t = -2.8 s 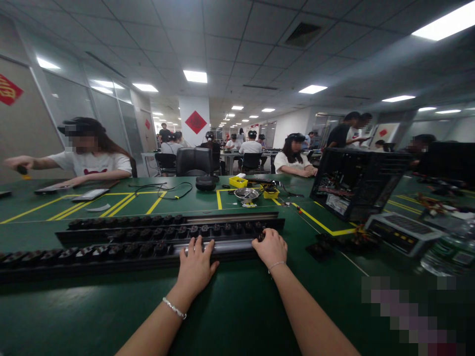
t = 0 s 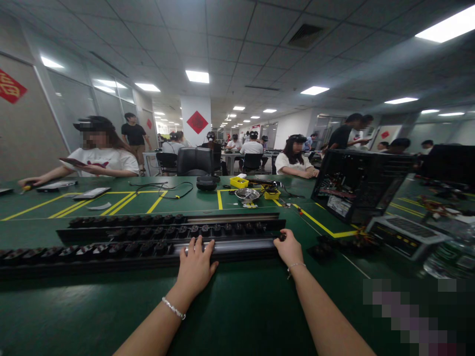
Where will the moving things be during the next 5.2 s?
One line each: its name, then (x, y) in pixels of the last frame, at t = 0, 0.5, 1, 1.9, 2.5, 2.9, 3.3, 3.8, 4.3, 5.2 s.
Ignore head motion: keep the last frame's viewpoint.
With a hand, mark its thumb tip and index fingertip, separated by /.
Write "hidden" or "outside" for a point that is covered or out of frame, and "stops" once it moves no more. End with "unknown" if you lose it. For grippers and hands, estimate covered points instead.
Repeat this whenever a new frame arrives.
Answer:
small black socket module: (283, 236) (299, 240) (298, 241) (302, 244) (309, 252) stops
small black socket module: (169, 248) (169, 248) (169, 248) (166, 246) (166, 247) (170, 246) (174, 246) (177, 246) (181, 245) (187, 245)
left hand: (215, 261)/(212, 241) (215, 261)/(213, 241) (215, 260)/(213, 241) (164, 248)/(167, 241) (160, 250)/(167, 240) (166, 250)/(172, 240) (169, 250)/(176, 238) (173, 250)/(180, 238) (177, 250)/(182, 237) (182, 250)/(187, 238)
right hand: (278, 239)/(280, 232) (293, 241)/(298, 237) (295, 244)/(294, 236) (299, 243)/(293, 240) (262, 241)/(258, 235) stops

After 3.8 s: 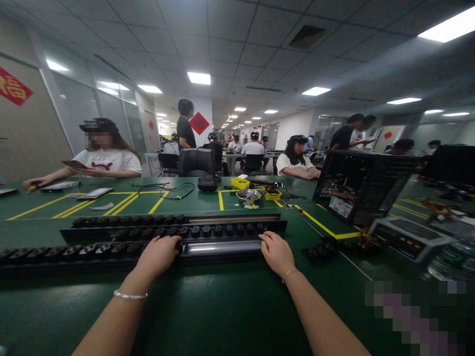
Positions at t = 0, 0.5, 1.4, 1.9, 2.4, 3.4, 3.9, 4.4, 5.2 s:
small black socket module: (179, 246) (183, 246) (189, 246) (193, 245) (199, 245) (206, 244) (208, 244) (211, 244) (216, 244)
left hand: (175, 250)/(181, 239) (179, 250)/(184, 237) (184, 251)/(189, 238) (188, 251)/(193, 237) (192, 252)/(197, 237) (200, 257)/(205, 240) (203, 255)/(206, 241) (206, 255)/(208, 241) (207, 259)/(212, 243)
right hand: (264, 241)/(259, 236) (264, 241)/(259, 236) (263, 241)/(258, 236) (263, 241)/(259, 236) (264, 241)/(259, 236) (263, 242)/(259, 236) (263, 241)/(258, 236) (264, 241)/(258, 236) (251, 247)/(244, 242)

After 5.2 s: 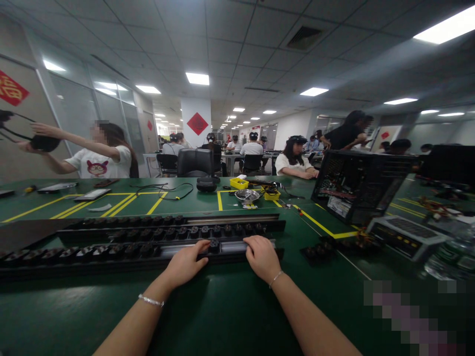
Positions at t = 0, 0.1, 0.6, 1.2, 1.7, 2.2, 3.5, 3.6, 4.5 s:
small black socket module: (215, 244) (215, 244) (217, 245) (217, 244) (220, 244) (223, 244) (228, 243) (228, 243) (232, 242)
left hand: (206, 259)/(210, 244) (206, 261)/(211, 244) (208, 264)/(212, 243) (208, 270)/(213, 242) stops
right hand: (249, 247)/(243, 242) (238, 253)/(232, 246) (229, 261)/(219, 252) (230, 261)/(220, 253) (234, 259)/(223, 250) (237, 259)/(227, 251) (224, 245)/(227, 240) (224, 245)/(227, 240) (228, 244)/(230, 240)

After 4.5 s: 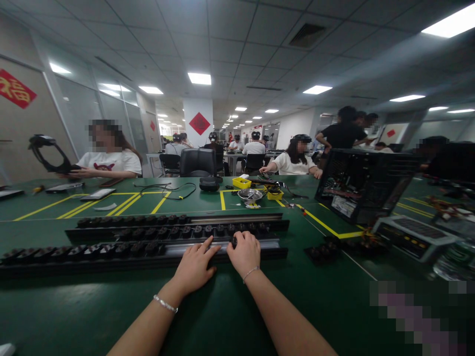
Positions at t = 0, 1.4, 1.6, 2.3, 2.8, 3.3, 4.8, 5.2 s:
small black socket module: (236, 241) (243, 241) (244, 241) (247, 241) (249, 240) (253, 240) (266, 239) (269, 239)
right hand: (232, 244)/(234, 239) (240, 243)/(241, 239) (242, 243)/(243, 239) (244, 243)/(245, 239) (247, 243)/(248, 238) (250, 243)/(253, 238) (262, 242)/(267, 234) (265, 242)/(269, 232)

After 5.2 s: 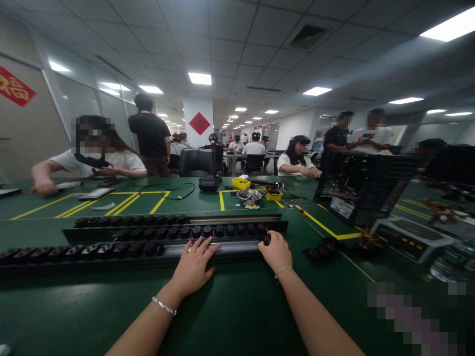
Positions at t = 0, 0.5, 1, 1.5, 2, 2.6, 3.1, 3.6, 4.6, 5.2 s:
small black socket module: (267, 239) (270, 238) (274, 238) (274, 239) (278, 239) (287, 239) (296, 240) (296, 241) (309, 240) (310, 243)
right hand: (264, 242)/(268, 233) (266, 242)/(273, 233) (270, 242)/(274, 235) (271, 242)/(273, 234) (273, 241)/(275, 231) (282, 241)/(282, 234) (291, 243)/(291, 234) (294, 243)/(292, 235) (303, 242)/(298, 238) (260, 244)/(256, 236)

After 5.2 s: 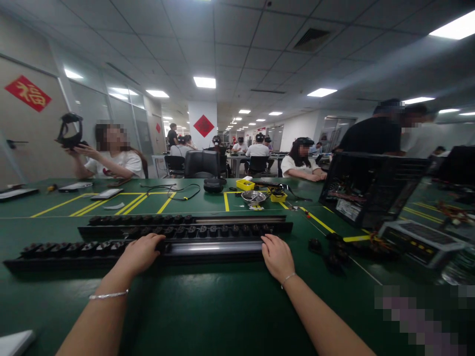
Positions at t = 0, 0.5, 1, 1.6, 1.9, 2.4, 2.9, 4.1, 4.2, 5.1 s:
small black socket module: (160, 246) (161, 247) (165, 248) (169, 247) (171, 247) (172, 247) (175, 247) (186, 247) (187, 247) (200, 247)
left hand: (155, 251)/(165, 238) (155, 249)/(165, 240) (156, 249)/(170, 240) (165, 248)/(174, 240) (166, 248)/(175, 240) (166, 248)/(175, 239) (170, 249)/(179, 239) (182, 249)/(189, 237) (184, 249)/(190, 237) (194, 250)/(202, 237)

